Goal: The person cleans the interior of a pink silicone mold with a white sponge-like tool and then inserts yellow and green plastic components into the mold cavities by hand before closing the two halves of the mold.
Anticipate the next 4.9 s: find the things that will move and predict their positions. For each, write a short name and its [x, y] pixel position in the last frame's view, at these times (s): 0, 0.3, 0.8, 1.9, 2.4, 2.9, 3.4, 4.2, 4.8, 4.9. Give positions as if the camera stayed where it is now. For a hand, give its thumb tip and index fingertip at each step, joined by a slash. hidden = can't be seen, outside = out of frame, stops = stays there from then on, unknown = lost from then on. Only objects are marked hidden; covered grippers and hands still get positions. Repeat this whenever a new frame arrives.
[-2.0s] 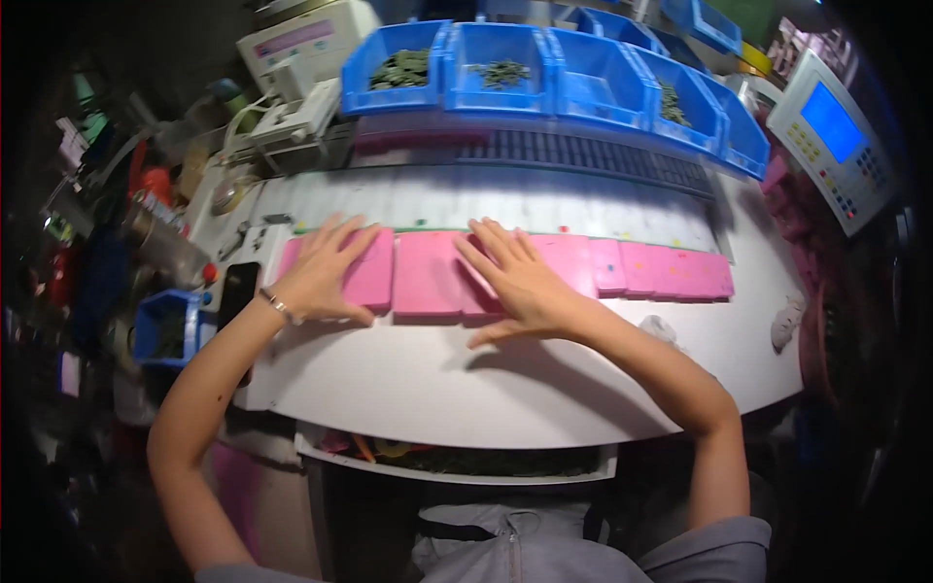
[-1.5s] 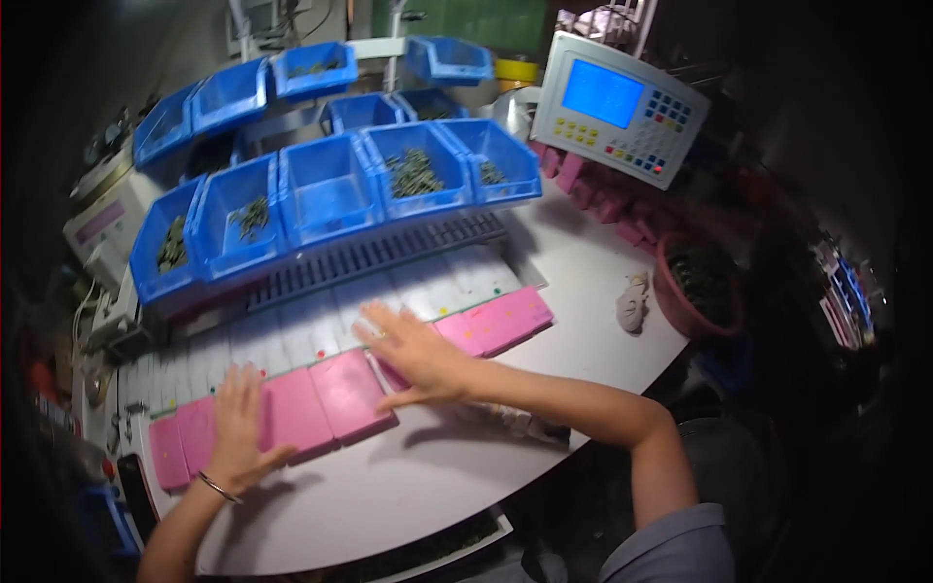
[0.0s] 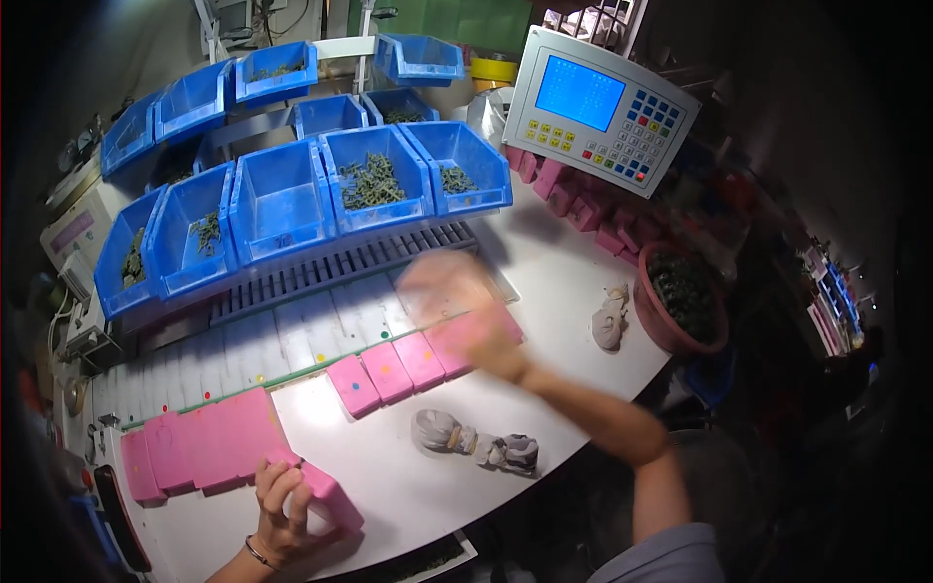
large pink silicone mold with yellow interior: [329, 498] [346, 523] [357, 525] [336, 527] [332, 525] [317, 504] [328, 527] [312, 508] [273, 478] [273, 478]
dark green molded ring cluster: hidden hidden [328, 528] hidden [302, 517] [293, 504] [302, 510] [317, 519] [307, 508] [309, 512]
left hand: [351, 530]/[310, 487] [391, 533]/[302, 483] [345, 559]/[287, 487] [298, 523]/[294, 531] [271, 508]/[277, 526] [281, 504]/[264, 505] [299, 515]/[283, 508] [250, 458]/[265, 468] [304, 512]/[307, 489] [311, 520]/[309, 494]
right hand: [417, 303]/[420, 270] [333, 510]/[313, 485] [334, 546]/[306, 492] [307, 528]/[303, 512] [335, 522]/[332, 510] [426, 568]/[405, 557] [333, 531]/[302, 515] [342, 528]/[331, 525] [284, 468]/[287, 446] [296, 482]/[325, 483]

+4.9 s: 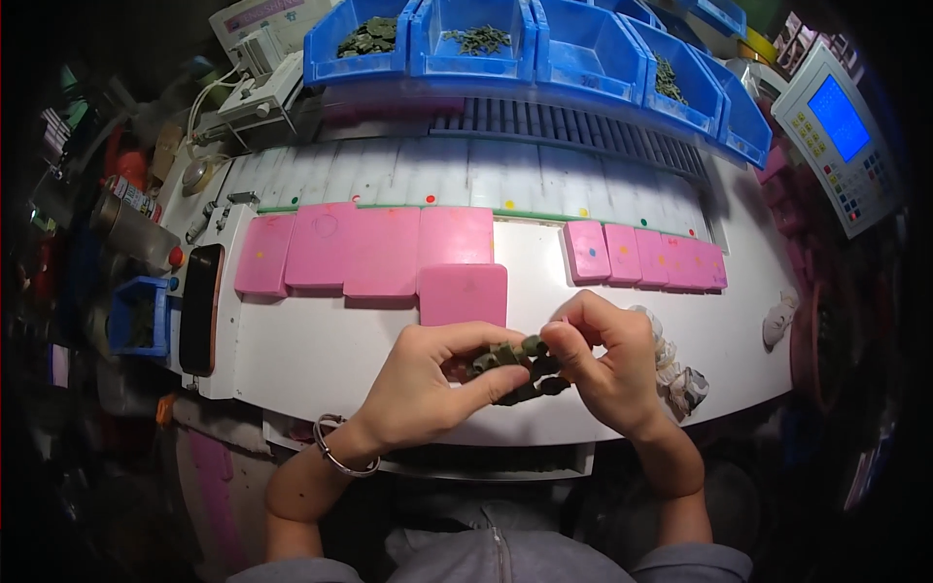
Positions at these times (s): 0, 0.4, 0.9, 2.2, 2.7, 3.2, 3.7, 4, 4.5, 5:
large pink silicone mold with yellow interior: [462, 297] [462, 297] [462, 297] [462, 297] [462, 297] [462, 297] [462, 297] [462, 297] [472, 315] [458, 350]
dark green molded ring cluster: [518, 369] [521, 418] [522, 429] [520, 414] [529, 440] [526, 441] [527, 406] [544, 398] [578, 407] [757, 353]
pink insert with three yellow prongs: [567, 368] [557, 381] [542, 398] [593, 339] stops
pink insert with three yellow prongs: hidden hidden hidden hidden [563, 417] [582, 399] [577, 362] [566, 359] stops
left hand: [514, 378]/[524, 347] [551, 439]/[554, 436] [545, 447]/[546, 449] [550, 438]/[545, 431] [558, 462]/[543, 457] [539, 459]/[549, 456] [533, 447]/[556, 427] [534, 424]/[564, 414] [456, 362]/[440, 246] [422, 358]/[412, 336]
right hand: [535, 328]/[553, 341] [526, 375]/[540, 395] [544, 341]/[546, 394] [541, 375]/[551, 399] [582, 368]/[577, 414] [609, 323]/[586, 373] [596, 340]/[586, 334] [574, 383]/[561, 361] [614, 405]/[614, 368] [773, 363]/[771, 354]

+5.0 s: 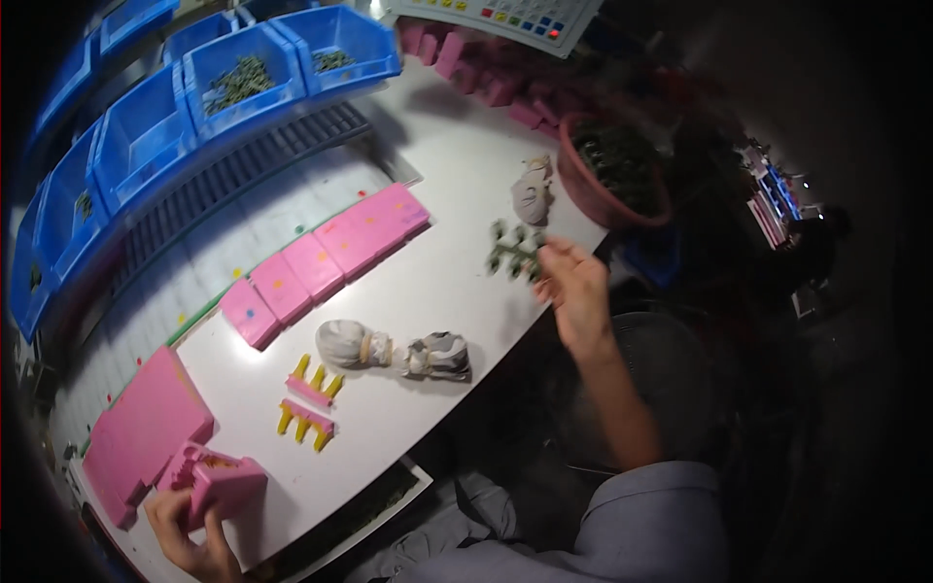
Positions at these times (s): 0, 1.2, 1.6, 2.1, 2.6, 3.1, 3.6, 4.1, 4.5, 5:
large pink silicone mold with yellow interior: [213, 482] [241, 488] [241, 485] [241, 487] [239, 471] [245, 466] [246, 466] [250, 460] [240, 470] [242, 468]
dark green molded ring cluster: [518, 252] [564, 190] [556, 204] [602, 152] hidden hidden hidden hidden hidden hidden
white tied cloth powder pouch: [394, 351] [394, 351] [394, 351] [394, 351] [377, 347] [333, 435] [312, 476] [307, 475] [286, 464] [273, 489]
left hand: [207, 500]/[186, 490] [290, 535]/[190, 456] [284, 545]/[177, 459] [289, 538]/[191, 463] [303, 513]/[184, 445] [328, 502]/[212, 458] [324, 503]/[216, 457] [334, 503]/[216, 454] [331, 525]/[196, 463] [315, 516]/[199, 461]
right hand: [545, 249]/[539, 239] [559, 197]/[564, 188] [558, 216]/[561, 198] [602, 162]/[613, 147] [414, 360]/[374, 325] [399, 426]/[317, 410] [366, 476]/[311, 481] [352, 472]/[298, 474] [341, 457]/[279, 458] [325, 484]/[265, 485]

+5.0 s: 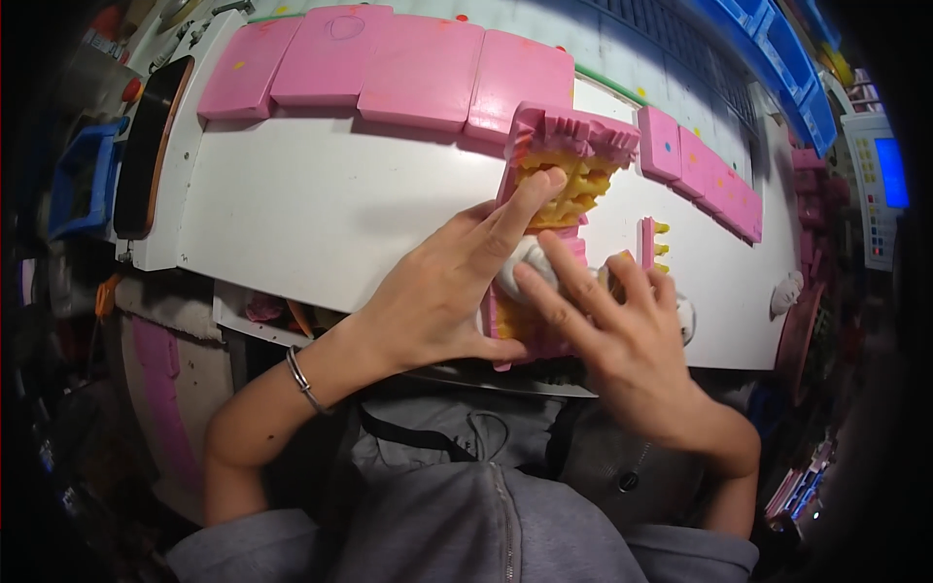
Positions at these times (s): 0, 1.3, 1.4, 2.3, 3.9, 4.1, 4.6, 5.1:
pink insert with three yellow prongs: [625, 265] [625, 265] [625, 265] [625, 265] [592, 197] [573, 194] [558, 190] [556, 196]
white tied cloth powder pouch: [586, 289] [624, 174] [626, 179] [602, 174] [704, 260] stops
left hand: [519, 337]/[546, 174] [536, 343]/[507, 127] [533, 340]/[504, 129] [545, 337]/[481, 114] [530, 350]/[515, 120] unknown
right hand: [582, 323]/[534, 267] [614, 219]/[582, 151] [619, 223]/[579, 151] [592, 217]/[539, 156] [614, 217]/[628, 172] [588, 205]/[602, 165] [572, 194]/[580, 194] [566, 207]/[586, 213]

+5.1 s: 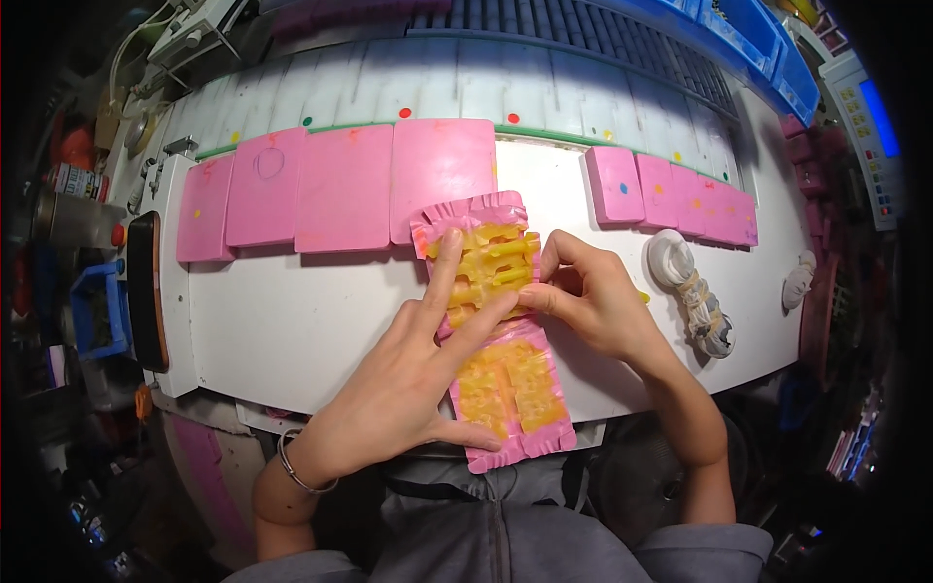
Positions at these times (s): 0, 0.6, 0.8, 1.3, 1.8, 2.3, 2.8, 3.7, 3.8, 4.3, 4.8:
large pink silicone mold with yellow interior: [493, 331] [492, 338] [490, 337] [493, 343] [501, 345] [494, 363] [500, 367] [501, 388] [502, 390] [498, 398] [509, 407]
pink insert with three yellow prongs: [515, 271] [517, 285] [513, 284] [519, 290] [534, 300] [516, 325] [518, 340] [526, 354] [529, 357] [523, 366] [539, 376]
left hand: [497, 447]/[514, 299] [493, 450]/[518, 320] [490, 451]/[516, 314] [481, 443]/[517, 312] [473, 450]/[517, 307] [504, 356]/[483, 303] [511, 361]/[489, 311] [492, 330]/[480, 321] [498, 336]/[482, 324] [498, 364]/[479, 329] [511, 376]/[491, 333]
right hand: [519, 288]/[545, 285] [523, 255]/[518, 261] [519, 263]/[513, 259] [525, 281]/[522, 277] [548, 275]/[537, 279] [525, 299]/[516, 283] [520, 337]/[526, 309] [509, 362]/[519, 327] [511, 365]/[516, 327] [522, 385]/[518, 326] [528, 406]/[523, 354]

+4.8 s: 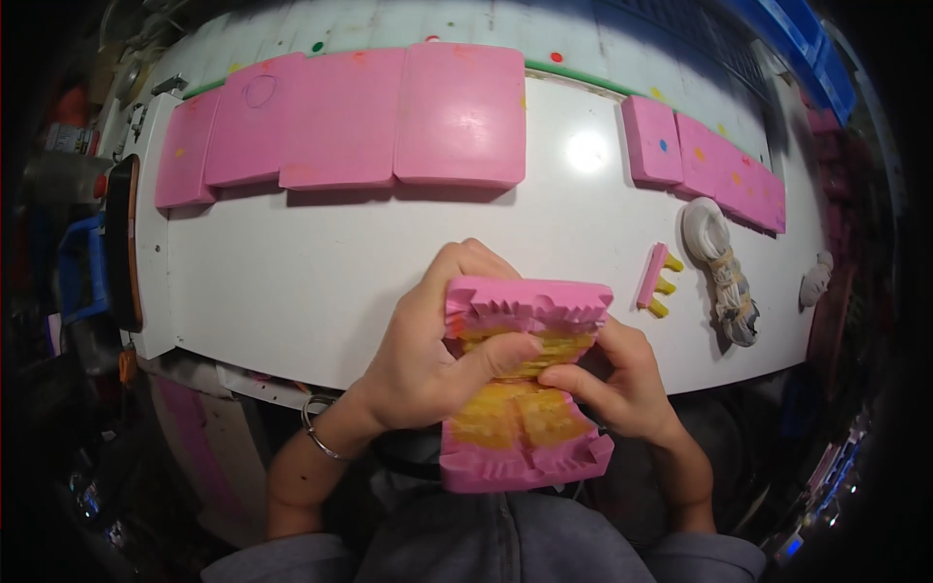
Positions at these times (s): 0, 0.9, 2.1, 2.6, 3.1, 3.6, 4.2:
large pink silicone mold with yellow interior: [523, 383] [499, 388] [528, 355] [521, 349] [528, 357] [533, 351] [539, 356]
pink insert with three yellow prongs: [657, 280] [657, 280] [495, 317] [497, 266] [517, 282] [509, 304] [525, 306]
pink insert with three yellow prongs: [561, 348] [521, 345] hidden hidden hidden hidden [611, 312]
left hand: [530, 347]/[510, 293] [497, 479]/[477, 347] [551, 427]/[432, 229] [551, 419]/[435, 216] [483, 288]/[496, 255] [504, 283]/[510, 270] [526, 300]/[524, 279]
right hand: [543, 382]/[541, 321] [544, 366]/[574, 282] [493, 324]/[501, 303] [504, 286]/[494, 259] [524, 323]/[511, 292] [528, 328]/[552, 262] [595, 293]/[643, 215]

